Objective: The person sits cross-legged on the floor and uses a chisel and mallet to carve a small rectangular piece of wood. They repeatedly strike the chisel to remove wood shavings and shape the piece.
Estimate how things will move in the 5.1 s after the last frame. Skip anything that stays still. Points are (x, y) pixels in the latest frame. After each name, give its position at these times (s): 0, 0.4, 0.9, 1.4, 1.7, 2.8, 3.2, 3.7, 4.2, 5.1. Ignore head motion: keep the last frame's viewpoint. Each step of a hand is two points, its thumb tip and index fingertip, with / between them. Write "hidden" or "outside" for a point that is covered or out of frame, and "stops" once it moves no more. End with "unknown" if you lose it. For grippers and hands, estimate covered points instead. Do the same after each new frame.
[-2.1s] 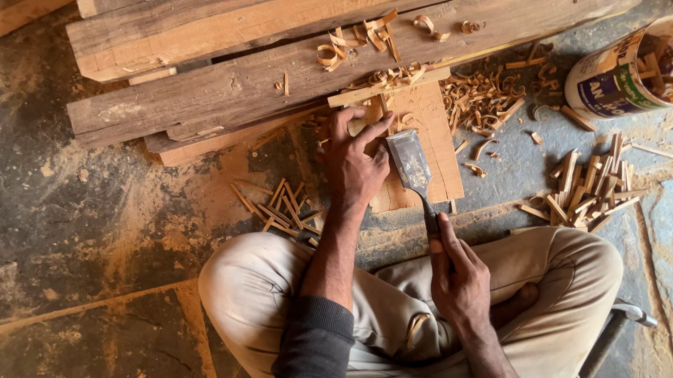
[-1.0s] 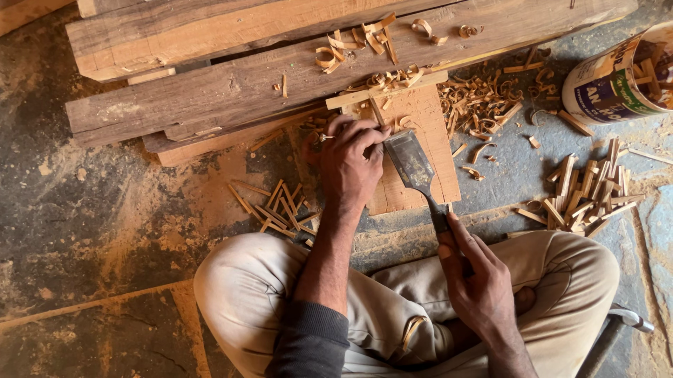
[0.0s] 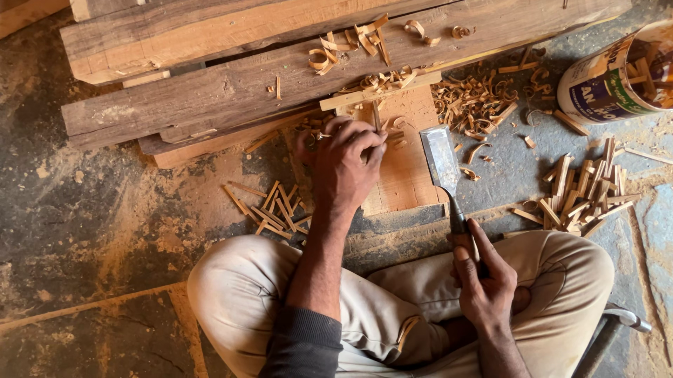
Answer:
wide chisel with wooden handle: (453, 202) (444, 203) (425, 203) (423, 205) (418, 202) (421, 200) (416, 179) (401, 163) (407, 161) (478, 176)
left hand: (384, 146)/(378, 145) (382, 147)/(377, 134) (380, 153)/(380, 128) (392, 147)/(377, 161) (391, 151)/(381, 162) (390, 144)/(366, 128) (388, 146)/(367, 131) (383, 136)/(367, 127) (383, 138)/(380, 128) (381, 134)/(367, 136)
right hand: (459, 252)/(474, 221) (455, 254)/(469, 223) (433, 247)/(441, 216) (429, 253)/(435, 217) (419, 249)/(429, 213) (428, 254)/(437, 221) (416, 230)/(425, 198) (400, 208)/(409, 174) (405, 205)/(413, 176) (488, 213)/(474, 190)

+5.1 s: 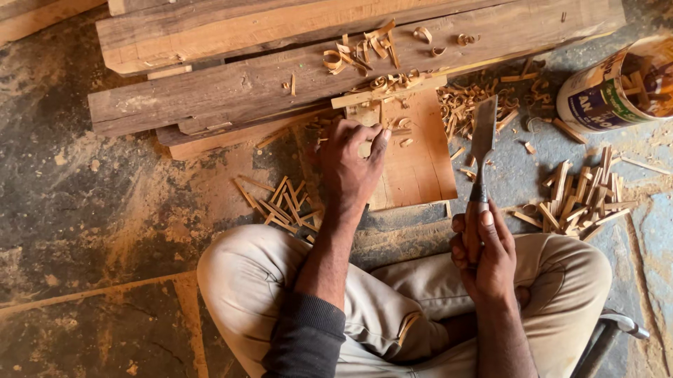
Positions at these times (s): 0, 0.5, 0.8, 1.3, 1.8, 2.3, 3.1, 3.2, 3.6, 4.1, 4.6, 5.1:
wide chisel with wooden handle: (480, 178) (479, 181) (463, 186) (428, 199) (424, 203) (422, 203) (419, 204) (419, 204) (416, 204) (420, 202) (417, 179) (426, 200)
left hand: (386, 136)/(373, 137) (389, 133)/(374, 141) (394, 143)/(384, 120) (380, 155)/(385, 122) (386, 162)/(386, 123) (384, 161)/(387, 124) (385, 158)/(386, 125) (384, 161)/(386, 126) (381, 157)/(384, 129) (392, 148)/(382, 157) (392, 150)/(380, 138) (389, 148)/(380, 143)
right hand: (489, 214)/(475, 193) (484, 217)/(481, 194) (460, 237)/(479, 204) (437, 245)/(448, 216) (433, 245)/(442, 215) (426, 248)/(438, 214) (421, 247)/(435, 218) (420, 247)/(435, 219) (418, 248)/(432, 219) (422, 249)/(433, 215) (413, 220)/(425, 185) (429, 245)/(439, 212)

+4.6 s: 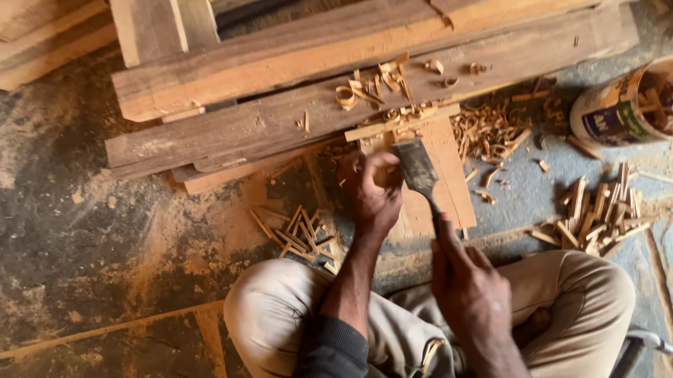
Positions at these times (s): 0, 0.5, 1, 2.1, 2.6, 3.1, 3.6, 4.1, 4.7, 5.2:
wide chisel with wooden handle: (433, 205) (443, 226) (437, 223) (432, 203) (494, 185) (441, 225) (432, 219) (431, 217) (422, 192) (417, 189)
left hand: (404, 171)/(392, 159) (401, 168)/(392, 165) (408, 172)/(401, 180) (410, 172)/(401, 179) (406, 166)/(383, 149) (404, 173)/(396, 158) (406, 170)/(403, 175) (400, 182)/(406, 164) (394, 175)/(405, 160) (397, 168)/(402, 154)
right hand: (431, 246)/(441, 211) (448, 271)/(457, 237) (436, 264)/(449, 232) (430, 243)/(440, 207) (507, 223)/(499, 195) (448, 268)/(457, 234) (432, 261)/(442, 224) (430, 258)/(441, 218) (419, 232)/(428, 193) (418, 228)/(427, 197)

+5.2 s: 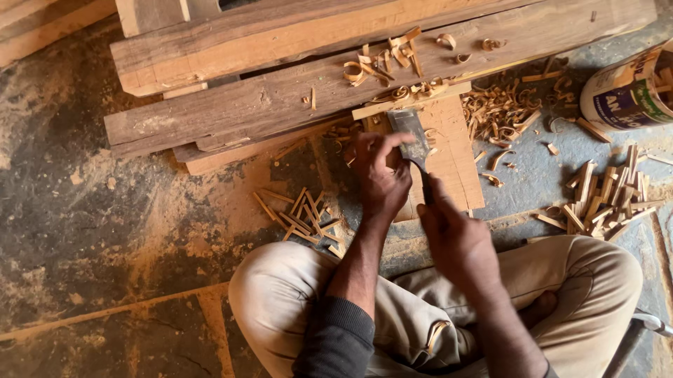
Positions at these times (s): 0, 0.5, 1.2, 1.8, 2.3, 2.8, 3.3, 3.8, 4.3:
wide chisel with wooden handle: (424, 172) (516, 176) (494, 165) (505, 159) (518, 157) (556, 162) (563, 163) (560, 162) (545, 162)
clump of curly wood shavings: (419, 90) (419, 90) (419, 90) (419, 90) (419, 90) (410, 88) (500, 96) (491, 105) hidden
left hand: (403, 151)/(408, 137) (401, 135)/(390, 136) (347, 160)/(358, 148) (397, 140)/(388, 130) (477, 108)/(461, 109) (390, 87)/(378, 86) (491, 104)/(482, 96) (494, 138)/(483, 127) (397, 142)/(388, 135)
right hand: (424, 211)/(434, 180) (519, 210)/(505, 177) (497, 200)/(479, 167) (507, 192)/(489, 164) (524, 198)/(500, 171) (567, 197)/(535, 159) (575, 202)/(542, 161) (571, 203)/(538, 164) (558, 202)/(526, 163)

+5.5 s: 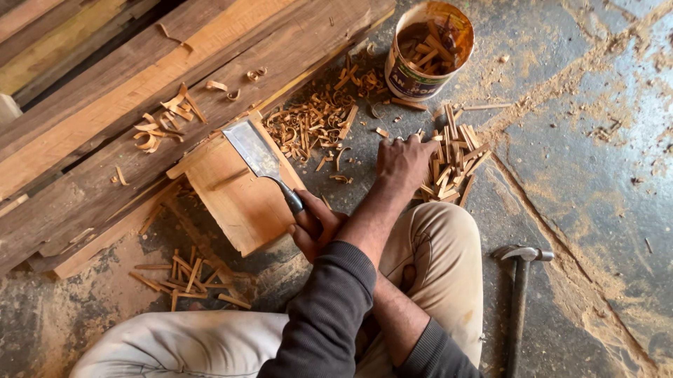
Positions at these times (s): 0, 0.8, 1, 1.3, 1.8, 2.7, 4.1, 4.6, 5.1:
wide chisel with wooden handle: (284, 188) (314, 179) (317, 172) (321, 171) (335, 170) (331, 206) (311, 217) (313, 216) (305, 210)
small rectangular wooden stick: (417, 136) (258, 167) (240, 159) (247, 154) (259, 150) (253, 152) (259, 156) (264, 158) (258, 152)
left hand: (418, 153)/(435, 138) (265, 188)/(264, 175) (236, 178)/(252, 167) (238, 176)/(254, 159) (281, 175)/(274, 165) (275, 176)/(261, 160) (279, 173)/(267, 182) (282, 181)/(275, 195) (279, 179)/(255, 174)
right hand: (290, 225)/(299, 189) (314, 214)/(320, 181) (318, 212)/(324, 178) (323, 213)/(333, 177) (348, 214)/(346, 172) (360, 253)/(356, 212) (334, 253)/(327, 217) (327, 253)/(324, 216) (321, 248)/(315, 212)

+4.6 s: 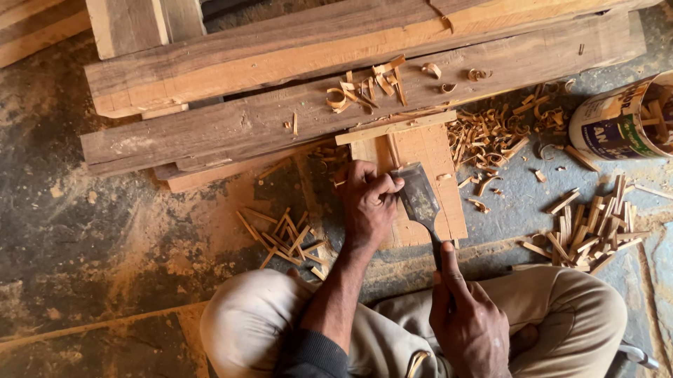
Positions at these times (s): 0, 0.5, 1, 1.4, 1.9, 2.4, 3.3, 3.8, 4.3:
wide chisel with wooden handle: (434, 234) (433, 226) (433, 224) (432, 227) (446, 201) (478, 200) (484, 201) (481, 207) (441, 234)
small rectangular wooden stick: (393, 150) (393, 143) (398, 145) (397, 147) (398, 149) (390, 141) (384, 145) (385, 140) (390, 140)
left hand: (399, 180)/(391, 192) (398, 177)/(383, 164) (408, 177)/(380, 162) (401, 179)/(380, 163) (413, 172)/(385, 157) (404, 166)/(393, 160) (398, 167)/(385, 169) (404, 172)/(392, 155) (394, 179)/(391, 154)
right hand: (435, 276)/(447, 239) (435, 270)/(445, 234) (432, 258)/(442, 223) (428, 248)/(437, 211) (460, 232)/(451, 207) (480, 232)/(484, 201) (487, 231)/(489, 201) (478, 250)/(492, 210) (453, 284)/(465, 247)

